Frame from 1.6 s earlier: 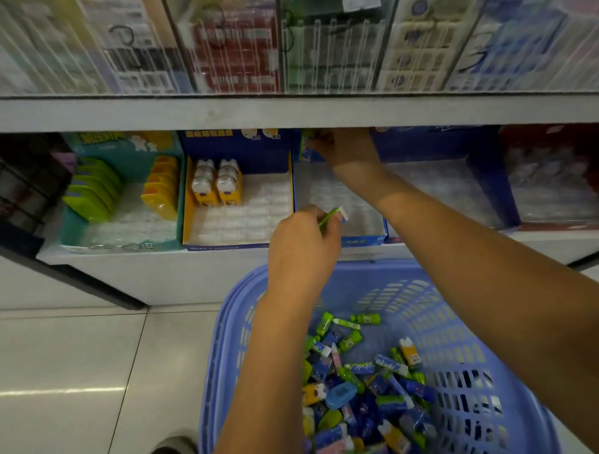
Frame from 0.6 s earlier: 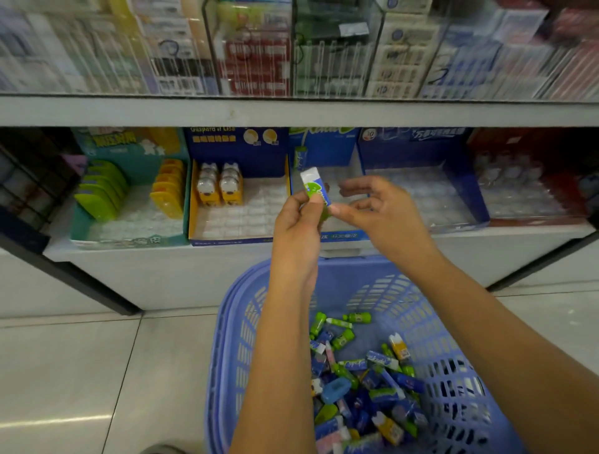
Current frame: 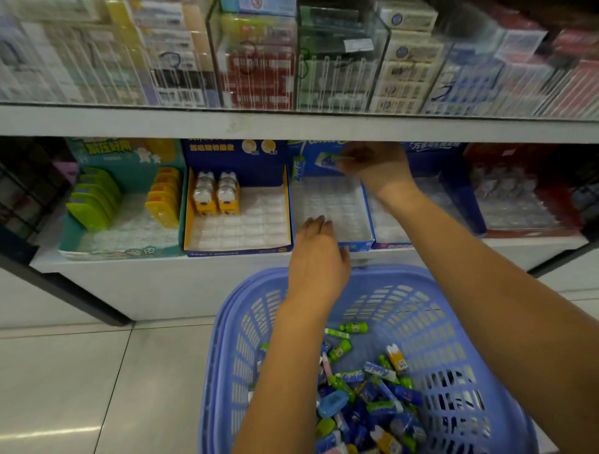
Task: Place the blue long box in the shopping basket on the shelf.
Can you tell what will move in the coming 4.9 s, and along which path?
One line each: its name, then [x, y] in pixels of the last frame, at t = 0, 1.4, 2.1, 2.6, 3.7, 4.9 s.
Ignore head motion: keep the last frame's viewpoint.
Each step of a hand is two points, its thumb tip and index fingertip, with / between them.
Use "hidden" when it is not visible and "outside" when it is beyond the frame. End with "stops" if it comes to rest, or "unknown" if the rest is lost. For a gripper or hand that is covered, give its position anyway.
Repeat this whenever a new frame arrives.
blue-green long Kada eraser box: [329, 161] [312, 170] [317, 165] stops
blue-green long Kada eraser box: hidden hidden hidden hidden [371, 249] [300, 174]
blue-green long Kada eraser box: hidden hidden hidden hidden [343, 259] [287, 223]
left hand: [343, 241]/[327, 215] [342, 243]/[327, 215] [327, 370]/[323, 371] [325, 378]/[320, 376] [371, 272]/[378, 278] [297, 229]/[308, 227]
right hand: [337, 160]/[338, 161] [315, 160]/[320, 163] [361, 339]/[376, 344] [357, 369]/[368, 374] [360, 255]/[358, 231] [303, 170]/[303, 165]

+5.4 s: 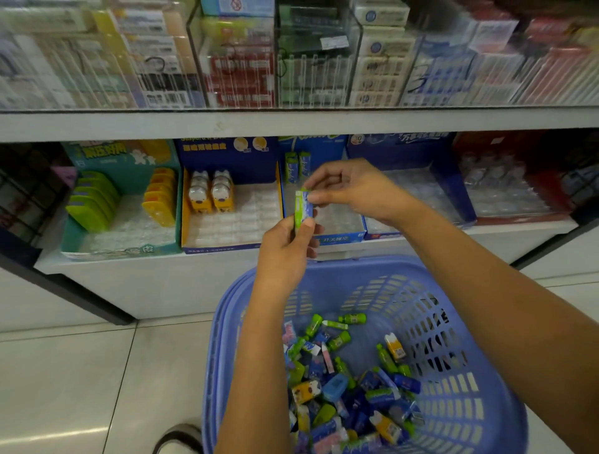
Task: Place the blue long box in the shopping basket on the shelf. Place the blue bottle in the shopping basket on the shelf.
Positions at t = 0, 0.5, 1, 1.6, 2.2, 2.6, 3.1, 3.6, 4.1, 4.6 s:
blue-green long Kada eraser box: [303, 208] [307, 161] [306, 170] stops
dark blue mini bottle: hidden hidden hidden hidden hidden hidden hidden [382, 289] [422, 228] [444, 161]
dark blue mini bottle: hidden hidden hidden hidden [332, 333] [307, 316] [306, 327] [341, 312] [374, 225] [420, 216]
left hand: [308, 218]/[319, 218] [339, 237]/[332, 221] [335, 229]/[336, 230] [350, 411]/[351, 405] [339, 345]/[335, 357] [312, 290]/[311, 322] [306, 307]/[313, 325] [368, 278]/[365, 298] [399, 224]/[396, 219] [421, 220]/[414, 209]
right hand: [307, 199]/[305, 190] [312, 151]/[312, 146] [317, 169]/[316, 163] [408, 388]/[412, 382] [367, 368]/[366, 363] [359, 386]/[355, 383] [347, 425]/[345, 408] [395, 295]/[382, 277] [406, 238]/[399, 204] [434, 149]/[439, 150]

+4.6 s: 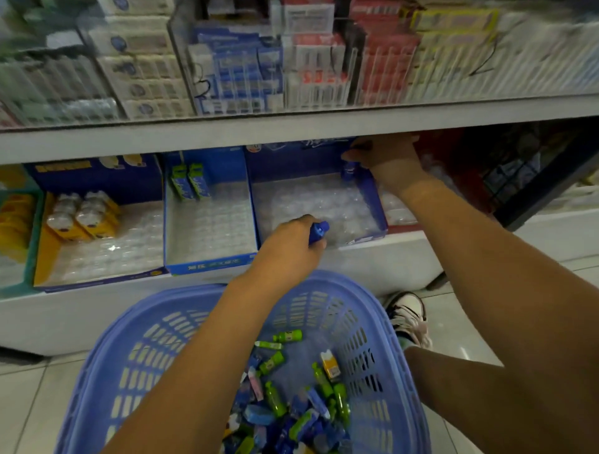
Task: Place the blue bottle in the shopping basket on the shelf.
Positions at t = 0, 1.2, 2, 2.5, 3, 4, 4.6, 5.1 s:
dark blue mini bottle: [318, 231] [310, 217] [340, 166] [330, 169] stops
grey-blue milk-carton eraser: hidden hidden hidden hidden hidden hidden [267, 384] [233, 373]
left hand: [322, 235]/[320, 222] [322, 227]/[329, 218] [334, 248]/[322, 214] [329, 254]/[321, 215] [271, 359]/[266, 365] [273, 440]/[259, 448] [269, 398]/[266, 402] [241, 348]/[241, 361]
right hand: [343, 153]/[351, 153] [312, 204]/[308, 198] [341, 160]/[341, 146] [329, 168]/[325, 156] [285, 326]/[296, 323] outside/[325, 440] [263, 368]/[266, 383] [289, 403]/[295, 397]

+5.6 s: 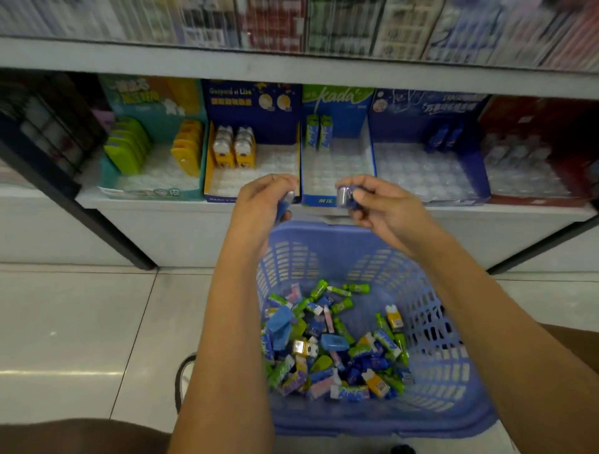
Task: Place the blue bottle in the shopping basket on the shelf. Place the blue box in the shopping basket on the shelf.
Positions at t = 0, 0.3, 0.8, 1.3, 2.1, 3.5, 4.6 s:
grey-blue milk-carton eraser: [346, 197] [300, 130] [288, 135] [285, 137] hidden [282, 136] [282, 136]
grey-blue milk-carton eraser: [285, 204] [265, 196] [254, 181] [255, 185] [276, 134] [262, 136] [262, 136]
left hand: [291, 181]/[298, 185] [262, 169]/[265, 180] [245, 171]/[247, 153] [245, 181]/[250, 162] [273, 189]/[267, 174] [329, 352]/[326, 341] [273, 258]/[267, 259]
right hand: [350, 192]/[338, 186] [299, 130]/[293, 115] [292, 125]/[289, 117] [284, 122]/[289, 121] [273, 125]/[276, 114] [366, 339]/[377, 343] [287, 321]/[276, 308]

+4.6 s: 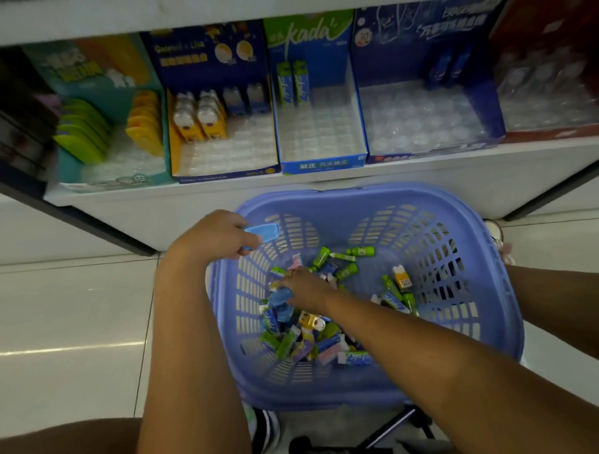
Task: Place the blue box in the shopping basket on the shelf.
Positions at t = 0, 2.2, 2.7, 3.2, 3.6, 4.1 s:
light blue rounded eraser case: [280, 298] [123, 110] [115, 113] [107, 115] hidden hidden
light blue rounded eraser case: [261, 234] [91, 171] [89, 170] [66, 156] [60, 143] [117, 120]
left hand: [260, 238]/[254, 239] [93, 165]/[108, 177] [93, 163]/[102, 174] [69, 159]/[77, 155] [63, 146]/[73, 137] [149, 160]/[145, 164]
right hand: [289, 296]/[278, 283] [111, 93]/[119, 85] unknown

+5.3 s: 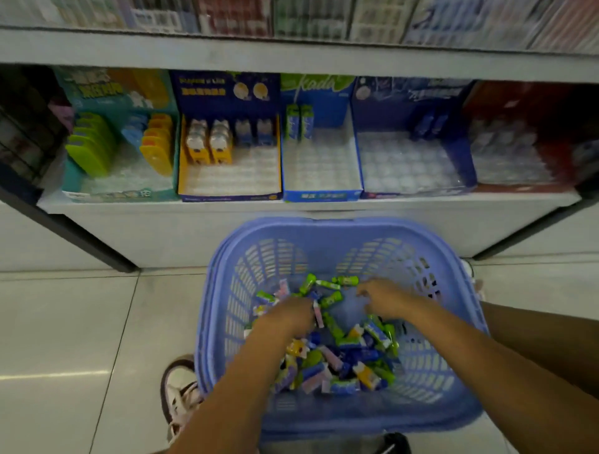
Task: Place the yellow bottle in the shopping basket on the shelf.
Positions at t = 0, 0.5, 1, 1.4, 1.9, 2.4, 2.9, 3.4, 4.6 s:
yellow milk-bottle eraser with white top: [384, 309] [384, 309] [384, 309] [359, 281] [305, 219] [200, 154] [195, 158] stops
yellow milk-bottle eraser with white top: hidden hidden [325, 307] [299, 277] [254, 229] [194, 211] [204, 204] [236, 161] [219, 157]
left hand: [309, 321]/[304, 317] [302, 342]/[299, 340] [335, 306]/[323, 293] [332, 277]/[319, 305] [258, 217]/[259, 229] [164, 174]/[187, 194] [159, 175]/[210, 183] [184, 162]/[207, 169] [310, 313]/[308, 313]
right hand: [366, 302]/[357, 294] [366, 331]/[373, 335] [359, 293]/[359, 297] [384, 309]/[372, 290] [310, 213]/[308, 190] [202, 152]/[198, 139] [194, 152]/[197, 139] [221, 157]/[226, 140] [355, 331]/[355, 330]

